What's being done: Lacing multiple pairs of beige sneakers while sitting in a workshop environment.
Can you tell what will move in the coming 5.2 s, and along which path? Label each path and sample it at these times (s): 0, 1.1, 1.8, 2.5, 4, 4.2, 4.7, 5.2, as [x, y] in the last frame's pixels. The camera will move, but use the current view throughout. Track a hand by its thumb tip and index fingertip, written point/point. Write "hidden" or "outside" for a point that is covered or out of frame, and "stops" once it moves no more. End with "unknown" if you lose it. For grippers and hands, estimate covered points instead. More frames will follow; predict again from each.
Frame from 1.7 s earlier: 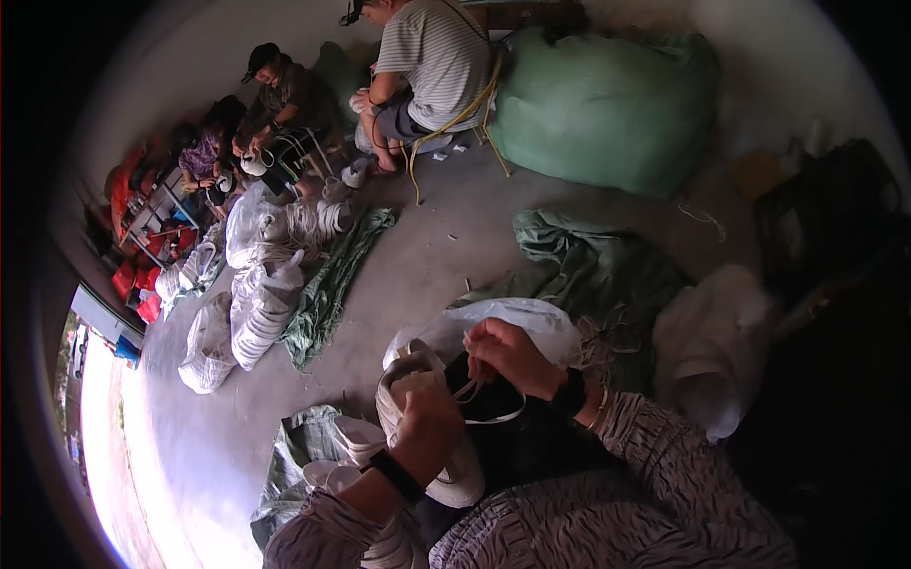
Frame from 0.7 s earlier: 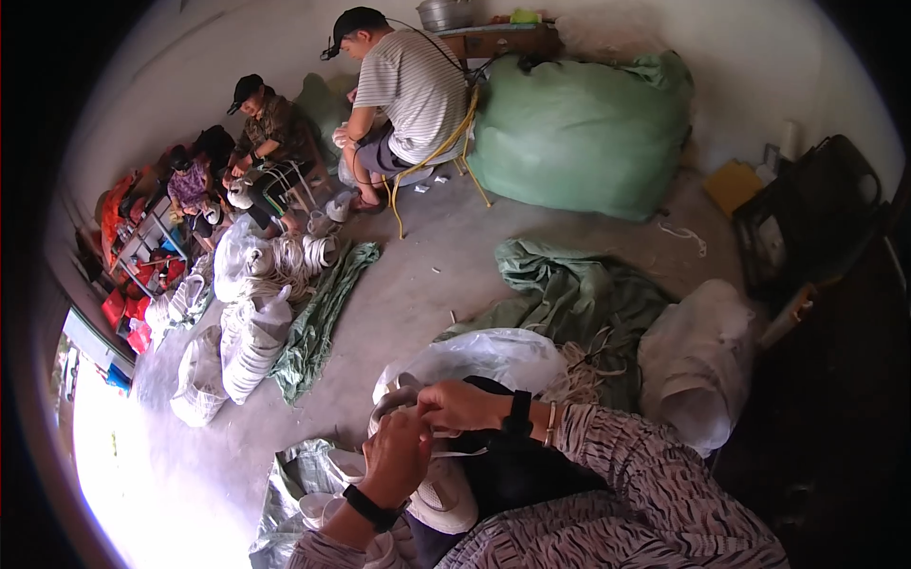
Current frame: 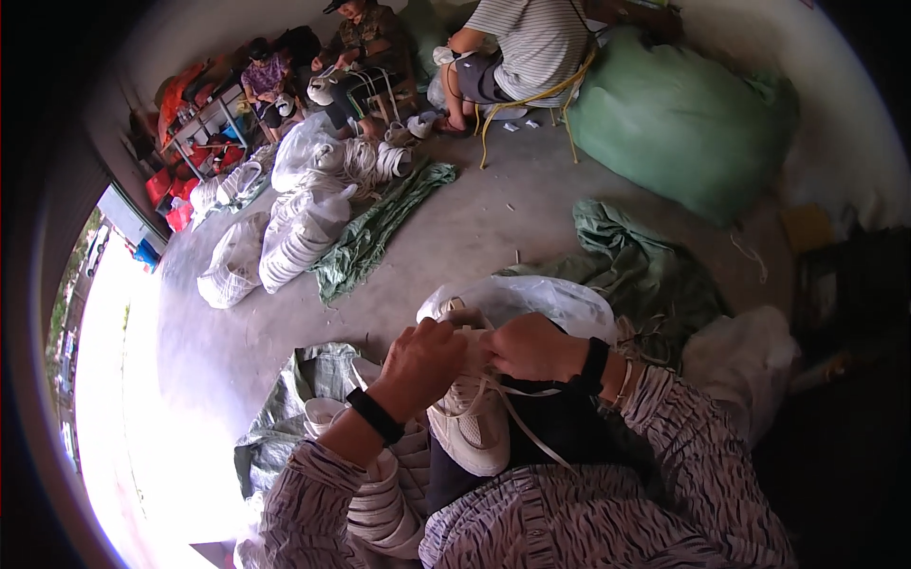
beige shoelace: [481, 387] [482, 389] [474, 388] [458, 366] [471, 374] [472, 374] [467, 375] [461, 366]
left hand: [459, 354]/[458, 349] [478, 363]/[473, 350] [452, 393]/[451, 389] [213, 351]/[223, 335] [446, 372]/[441, 371] [451, 369]/[445, 369] [425, 390]/[418, 387] [373, 334]/[380, 336]
right hand: [489, 358]/[496, 353] [481, 357]/[492, 375] [500, 369]/[507, 371] [572, 327]/[570, 354] [508, 367]/[507, 364] [511, 362]/[512, 359] [508, 371]/[505, 360] [496, 373]/[499, 364]

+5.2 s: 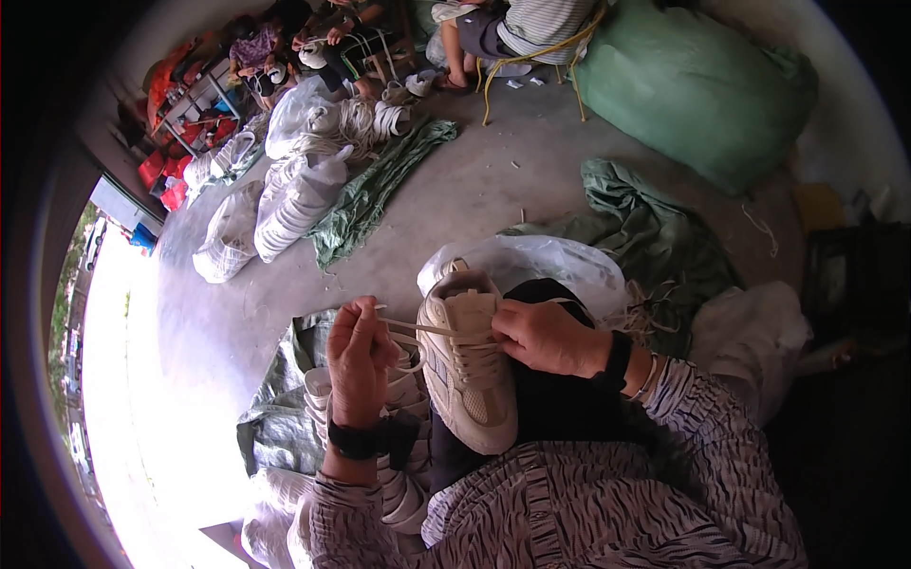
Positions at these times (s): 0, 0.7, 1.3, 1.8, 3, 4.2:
beige shoelace: [464, 339] [462, 334] [472, 338] [477, 345] [471, 346] [477, 355]
left hand: [368, 306]/[375, 308] [332, 310]/[337, 308] [370, 348]/[372, 338] [424, 346]/[435, 349] [433, 342]/[436, 352] [444, 342]/[445, 328]
right hand: [502, 345]/[505, 335] [509, 328]/[509, 319] [619, 297]/[613, 295] [510, 329]/[510, 321] [512, 326]/[512, 325] [497, 336]/[500, 324]

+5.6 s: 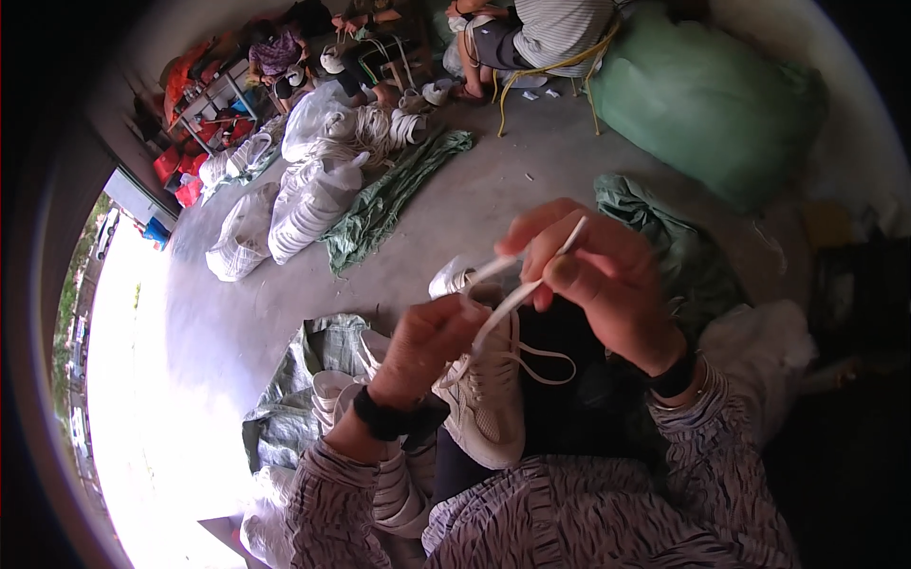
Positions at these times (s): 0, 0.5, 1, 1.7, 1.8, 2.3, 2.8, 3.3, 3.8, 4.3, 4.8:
beige sneaker: [481, 391] [481, 391] [495, 365] [483, 375] [485, 372] [482, 376] [475, 376] stops
beige shoelace: [491, 349] [473, 338] [475, 345] [478, 349] [478, 347] [465, 352] [466, 345] [484, 343] [482, 359] stops
left hand: [471, 320]/[484, 323] [324, 326]/[346, 321] [254, 319]/[267, 306] [444, 359]/[435, 328] [439, 364]/[433, 336] [377, 329]/[374, 307] [436, 343]/[437, 344] [444, 343]/[445, 348] [446, 340]/[444, 344] [461, 332]/[455, 345] [444, 334]/[457, 347]
right hand: [545, 264]/[536, 272] [559, 288]/[559, 289] [524, 336]/[528, 331] [518, 331]/[524, 328] [516, 330]/[522, 327] [514, 330]/[503, 318] [500, 327]/[502, 320] [517, 249]/[522, 244] [469, 331]/[459, 325] [480, 321]/[479, 317] [523, 327]/[530, 322]

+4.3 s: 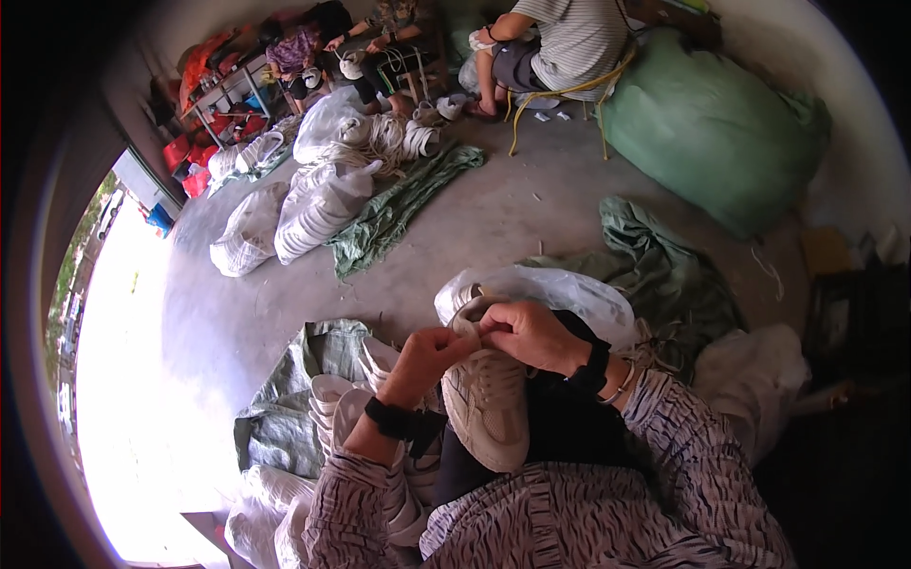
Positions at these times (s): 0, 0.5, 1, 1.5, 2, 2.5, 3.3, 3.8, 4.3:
beige sneaker: [485, 388] [482, 387] [482, 386] [447, 400] [368, 409] [386, 390] hidden hidden hidden
beige shoelace: [488, 370] [491, 366] [492, 363] [441, 378] [337, 396] [348, 385] hidden hidden hidden
beige sneaker: hidden hidden hidden hidden [444, 422] [465, 415] [480, 390] [478, 386] [507, 388]
left hand: [470, 343]/[463, 356] [455, 344]/[465, 358] [455, 360]/[456, 366] [372, 339]/[392, 344] [346, 360]/[367, 347] [340, 368]/[359, 353] [437, 349]/[447, 332] [445, 323]/[431, 292] [519, 363]/[479, 309]
right hand: [490, 334]/[489, 330] [530, 342]/[536, 338] [543, 361]/[543, 358] [479, 366]/[490, 355] [465, 372]/[454, 361] [447, 348]/[440, 339] [484, 315]/[471, 309] [499, 309]/[501, 304] [534, 312]/[523, 308]

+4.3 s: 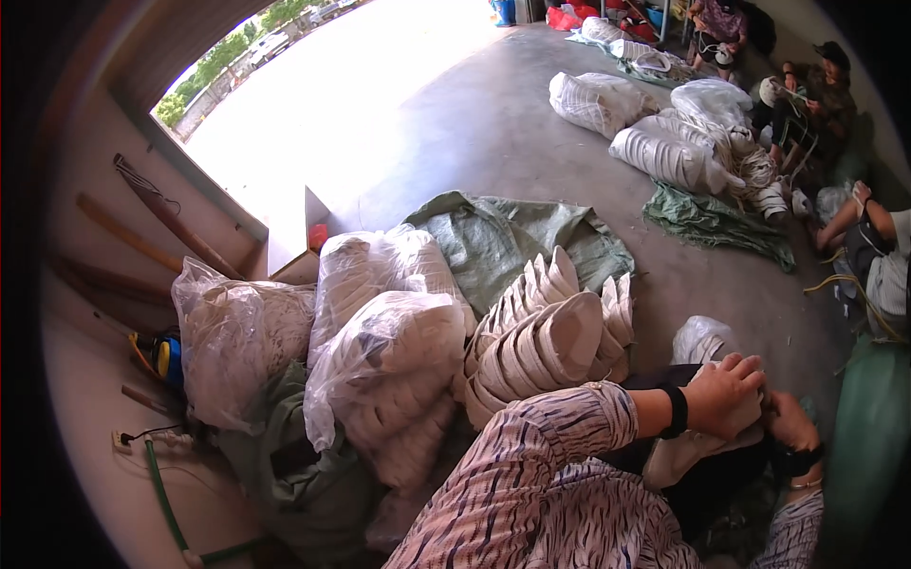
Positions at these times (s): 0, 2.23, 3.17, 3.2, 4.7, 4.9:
beige shoelace: hidden hidden [824, 397] [825, 400] [581, 395] [652, 428]
left hand: [733, 432]/[760, 379] [736, 548]/[776, 523] [691, 429]/[682, 439] [694, 432]/[685, 440] [676, 458]/[667, 455] [707, 507]/[704, 500]
right hand: [759, 415]/[754, 404] [735, 526]/[727, 523] unknown

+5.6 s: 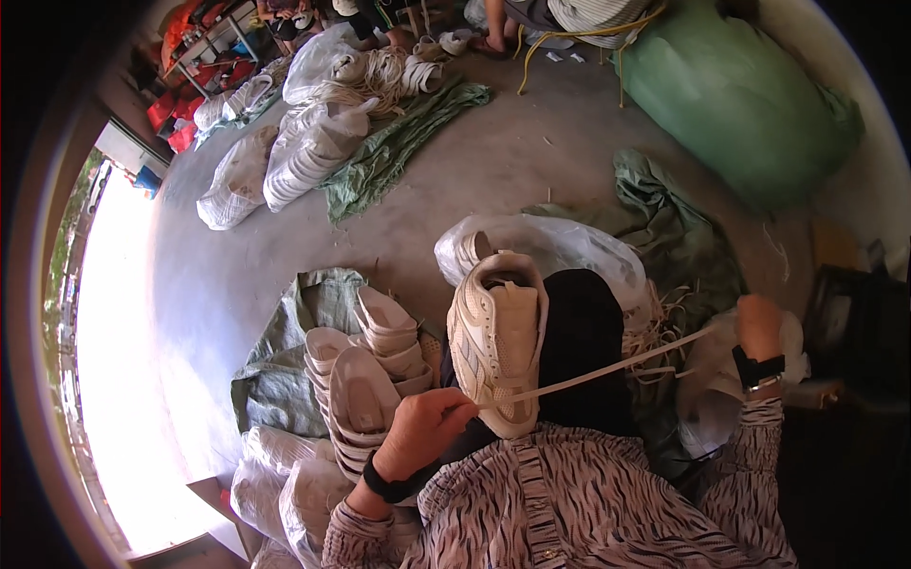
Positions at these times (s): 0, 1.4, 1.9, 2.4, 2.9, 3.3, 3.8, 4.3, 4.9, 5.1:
beige sneaker: [500, 344] [503, 341] [496, 343] [497, 341] [496, 343] [499, 339] [496, 339] [496, 341] [486, 330] [485, 333]
beige shoelace: [569, 383] [524, 358] [516, 373] [513, 370] [514, 370] [513, 371] [510, 369] [508, 377] [583, 378] [595, 372]
left hand: [475, 413]/[474, 414] [491, 357]/[472, 351] [498, 371]/[479, 358] [496, 370]/[480, 354] [494, 369]/[481, 354] [494, 367]/[481, 351] [491, 376]/[483, 358] [482, 385]/[494, 363] [474, 374]/[475, 370] [454, 374]/[452, 369]
right hand: [736, 314]/[736, 310] [535, 363]/[534, 357] [531, 373]/[536, 366] [529, 368]/[532, 363] [528, 371]/[531, 367] [519, 366]/[521, 365] [526, 367]/[533, 362] [517, 372]/[515, 368] [492, 369]/[488, 373] [500, 375]/[496, 377]

